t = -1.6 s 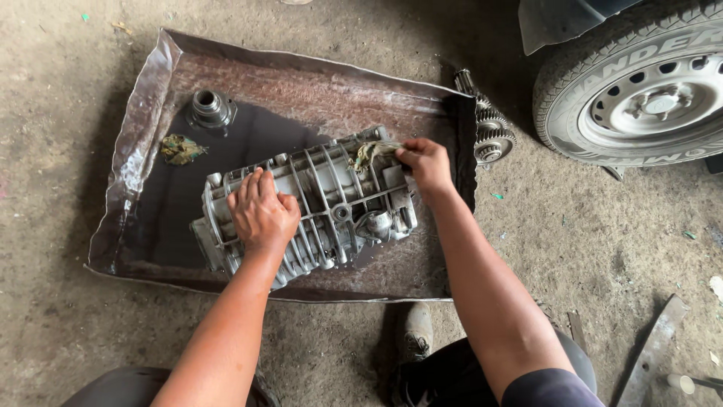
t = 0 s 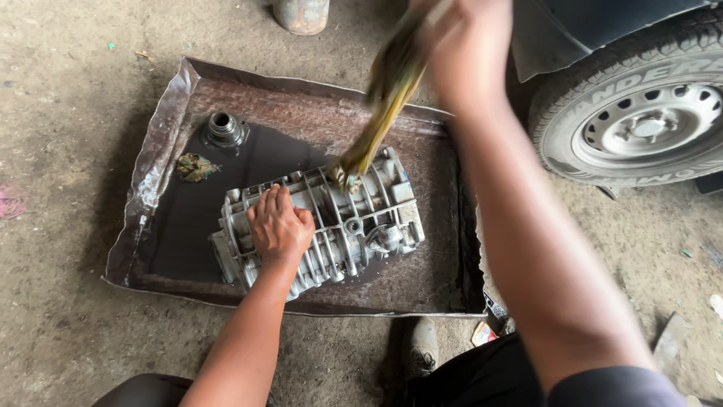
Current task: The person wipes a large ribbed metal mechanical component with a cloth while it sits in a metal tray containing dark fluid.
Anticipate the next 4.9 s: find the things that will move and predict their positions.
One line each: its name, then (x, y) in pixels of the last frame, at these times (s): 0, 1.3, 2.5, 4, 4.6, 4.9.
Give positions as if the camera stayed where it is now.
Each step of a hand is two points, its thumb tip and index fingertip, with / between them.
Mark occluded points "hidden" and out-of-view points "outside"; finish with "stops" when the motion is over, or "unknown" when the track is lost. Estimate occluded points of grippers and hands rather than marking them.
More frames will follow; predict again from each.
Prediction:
stained olive-green wiping cloth: (390, 90) (357, 159) (375, 177) (372, 170) stops
left hand: (294, 207)/(282, 188) (294, 210)/(282, 190) (295, 210)/(283, 190) (367, 247)/(339, 182) stops
right hand: (411, 50)/(394, 40) (377, 173)/(366, 171) (405, 206)/(385, 207) (384, 207)/(381, 204) (393, 206)/(386, 206) (391, 207)/(385, 202)

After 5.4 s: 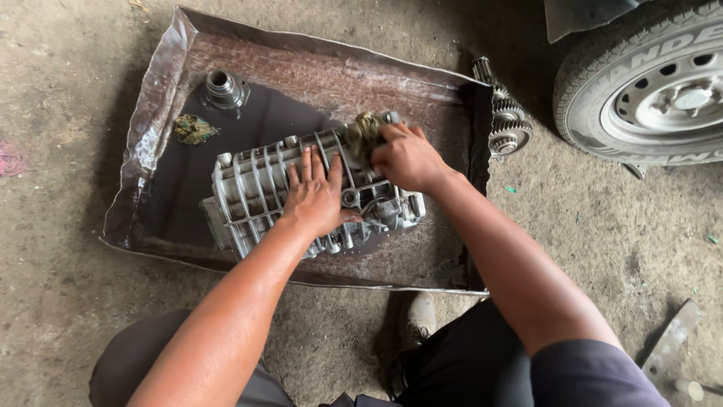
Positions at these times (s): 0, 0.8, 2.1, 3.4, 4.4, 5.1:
left hand: (357, 220)/(333, 153) (363, 220)/(334, 151) (363, 220)/(333, 153) (361, 221)/(332, 155) (365, 167)/(358, 154) (371, 185)/(377, 174)
right hand: (382, 168)/(375, 166) (392, 176)/(379, 173) (383, 190)/(376, 174) (377, 168)/(368, 134) (382, 141)/(384, 137) (405, 150)/(412, 147)

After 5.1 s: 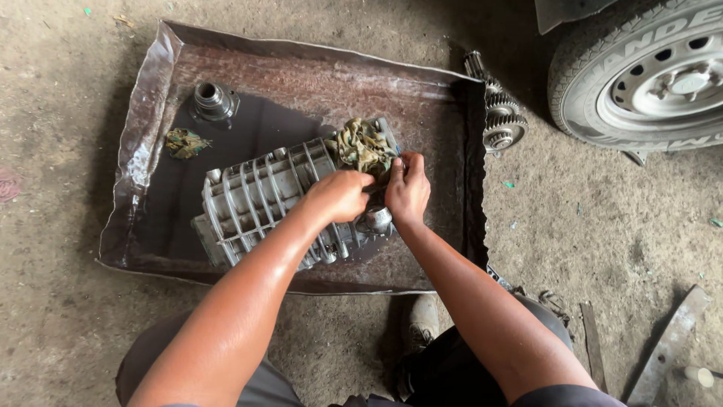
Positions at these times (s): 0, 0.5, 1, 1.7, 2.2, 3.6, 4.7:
stained olive-green wiping cloth: (363, 148) (360, 146) (360, 152) (358, 152) (336, 136) stops
left hand: (363, 197)/(369, 185) (341, 170)/(340, 181) (358, 194)/(365, 183) (349, 185)/(352, 180) (306, 111)/(293, 134) (340, 188)/(353, 174) (338, 184)/(356, 167)
right hand: (397, 160)/(403, 157) (399, 162)/(401, 174) stops

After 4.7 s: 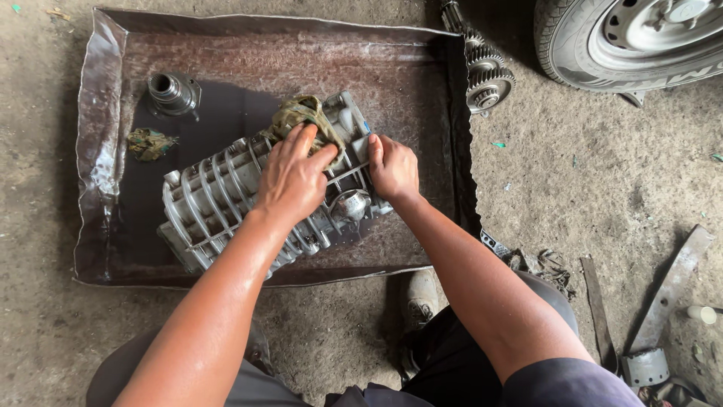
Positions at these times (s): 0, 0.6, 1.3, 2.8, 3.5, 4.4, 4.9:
left hand: (312, 168)/(329, 148) (322, 173)/(329, 163) (316, 168)/(332, 157) (317, 165)/(329, 165) (324, 171)/(335, 173) (379, 169)/(394, 153) (315, 178)/(325, 165)
right hand: (372, 136)/(377, 153) (372, 136)/(377, 154) (373, 134)/(378, 152) (373, 135)/(379, 154) (372, 133)/(377, 150) (328, 155)/(328, 171) (357, 134)/(355, 146)

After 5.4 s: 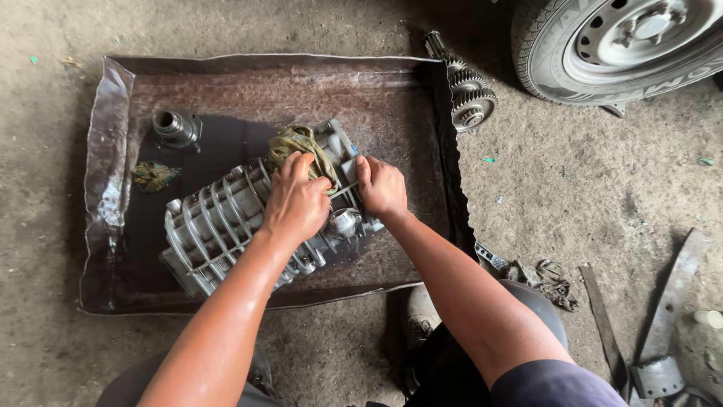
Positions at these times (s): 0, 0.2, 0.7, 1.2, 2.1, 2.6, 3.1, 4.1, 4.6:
stained olive-green wiping cloth: (297, 150) (301, 149) (302, 154) (317, 145) (303, 145) (305, 144) (305, 146) (305, 145) (295, 140)
left hand: (322, 195)/(325, 189) (325, 200)/(332, 189) (329, 209)/(327, 188) (341, 206)/(343, 185) (307, 161)/(304, 166) (322, 186)/(327, 173) (326, 210)/(336, 196) (321, 216)/(333, 191) (289, 164)/(295, 158)

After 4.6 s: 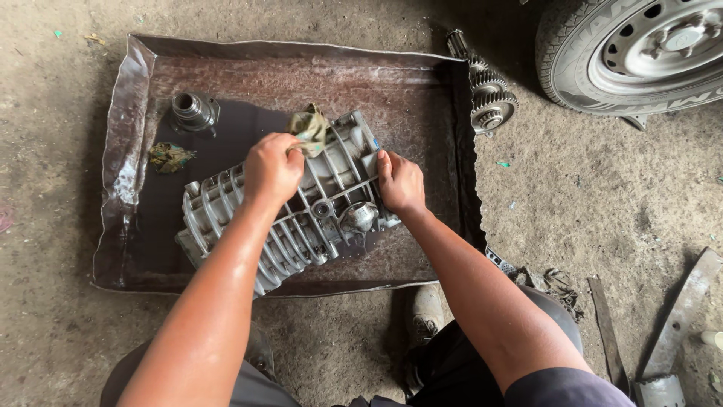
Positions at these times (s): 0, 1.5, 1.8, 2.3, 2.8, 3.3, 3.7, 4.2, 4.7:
left hand: (302, 152)/(308, 147) (319, 185)/(319, 183) (328, 193)/(329, 191) (317, 181)/(322, 181) (316, 162)/(324, 161) (322, 186)/(332, 189) (329, 177)/(341, 176) (320, 189)/(331, 188) (310, 180)/(329, 184)

